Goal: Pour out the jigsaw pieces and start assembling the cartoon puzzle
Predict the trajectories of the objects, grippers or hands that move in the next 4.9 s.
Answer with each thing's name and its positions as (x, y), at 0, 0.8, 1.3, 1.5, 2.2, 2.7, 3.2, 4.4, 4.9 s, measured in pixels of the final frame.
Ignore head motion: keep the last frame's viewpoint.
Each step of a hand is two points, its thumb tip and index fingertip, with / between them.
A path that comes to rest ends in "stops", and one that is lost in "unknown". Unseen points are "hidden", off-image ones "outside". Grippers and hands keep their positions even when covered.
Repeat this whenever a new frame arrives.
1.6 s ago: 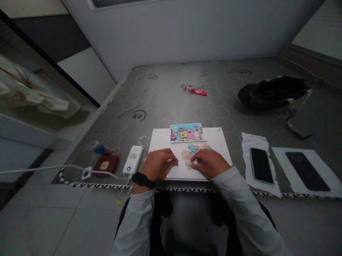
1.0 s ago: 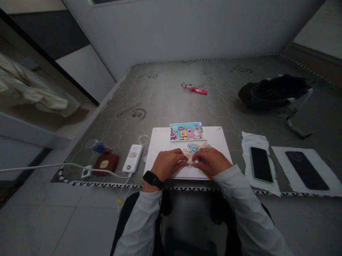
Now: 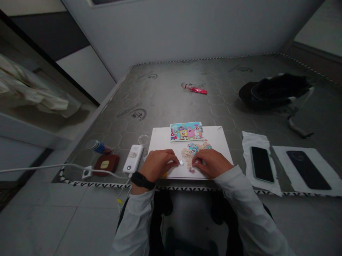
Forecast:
left hand: (178, 164)/(178, 164) (186, 162)/(184, 159) (182, 159)/(179, 159) (181, 158)/(179, 158) (179, 161)/(175, 161) (183, 161)/(181, 160) (184, 163)/(184, 162) (182, 163)/(184, 162) (185, 163)/(182, 160)
right hand: (194, 165)/(194, 164) (194, 163)/(195, 161) (195, 165)/(195, 162) (197, 166)/(196, 162) (193, 164)/(193, 164) (191, 164)/(190, 164) (194, 165)/(193, 165) (197, 160)/(196, 155) (196, 159)/(196, 159)

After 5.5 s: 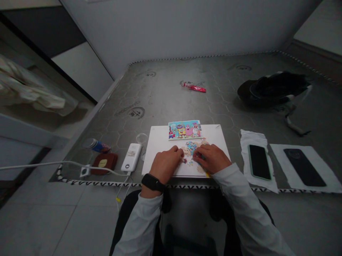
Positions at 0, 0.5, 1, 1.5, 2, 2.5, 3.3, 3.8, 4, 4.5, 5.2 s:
left hand: (181, 159)/(181, 158) (182, 159)/(182, 159) (180, 160)/(182, 156) (179, 161)/(182, 162) (182, 155)/(180, 152) (180, 155)/(178, 155) (177, 157)/(179, 156) (179, 151)/(178, 150) (178, 150)/(177, 150) (183, 151)/(181, 149) (188, 155)/(184, 150)
right hand: (195, 158)/(194, 157) (195, 157)/(195, 157) (195, 159)/(195, 159) (196, 159)/(196, 158) (190, 157)/(190, 152) (189, 157)/(190, 154) (194, 150)/(196, 153) (195, 150)/(196, 153) (195, 149)/(197, 153) (192, 150)/(194, 153) (191, 149)/(191, 151)

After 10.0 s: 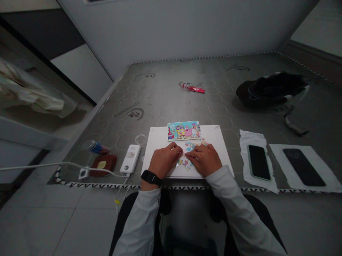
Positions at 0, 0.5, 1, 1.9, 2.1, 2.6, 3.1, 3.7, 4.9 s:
small colorful jigsaw piece: hidden hidden hidden hidden hidden (200, 170) (199, 169) (198, 166) (191, 158)
left hand: (181, 154)/(180, 152) (181, 153)/(180, 152) (181, 157)/(180, 155) (181, 156)/(180, 156) (181, 156)/(179, 156) (181, 156)/(180, 156) (182, 156)/(181, 156) (181, 155)/(181, 155) (193, 162)/(189, 157)
right hand: (187, 156)/(186, 155) (186, 157)/(186, 157) (188, 157)/(188, 154) (188, 156)/(188, 154) (187, 157)/(188, 154) (195, 157)/(196, 155) (200, 172)/(197, 167) (196, 172)/(198, 168) (194, 159)/(193, 160)

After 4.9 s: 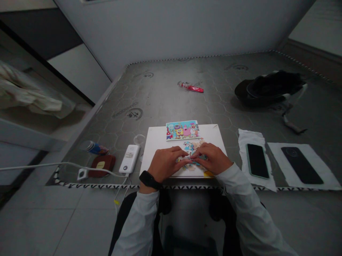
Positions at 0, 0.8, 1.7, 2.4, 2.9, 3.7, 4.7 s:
small bluish jigsaw piece: hidden hidden hidden hidden hidden (175, 148) (166, 148)
left hand: (191, 162)/(187, 157) (190, 160)/(186, 158) (184, 156)/(183, 156) (185, 160)/(184, 157) (185, 159)/(183, 157) (173, 149)/(173, 148) (165, 149)/(165, 149)
right hand: (192, 159)/(192, 159) (192, 159)/(193, 158) (193, 159)/(193, 159) (192, 172)/(192, 167) (192, 171)/(192, 165) stops

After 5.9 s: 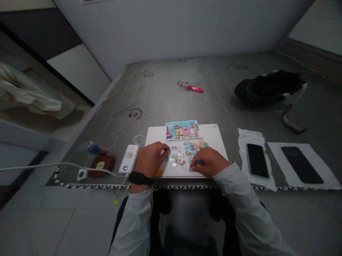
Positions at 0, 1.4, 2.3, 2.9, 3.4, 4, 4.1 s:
green and white jigsaw piece: hidden hidden hidden (196, 147) (204, 142) (214, 141) (214, 141)
right hand: (193, 169)/(191, 168) (194, 151)/(193, 145) (194, 151)/(193, 149) (196, 147)/(197, 148) (204, 140)/(207, 144) (217, 138)/(219, 142) (217, 139)/(219, 143)

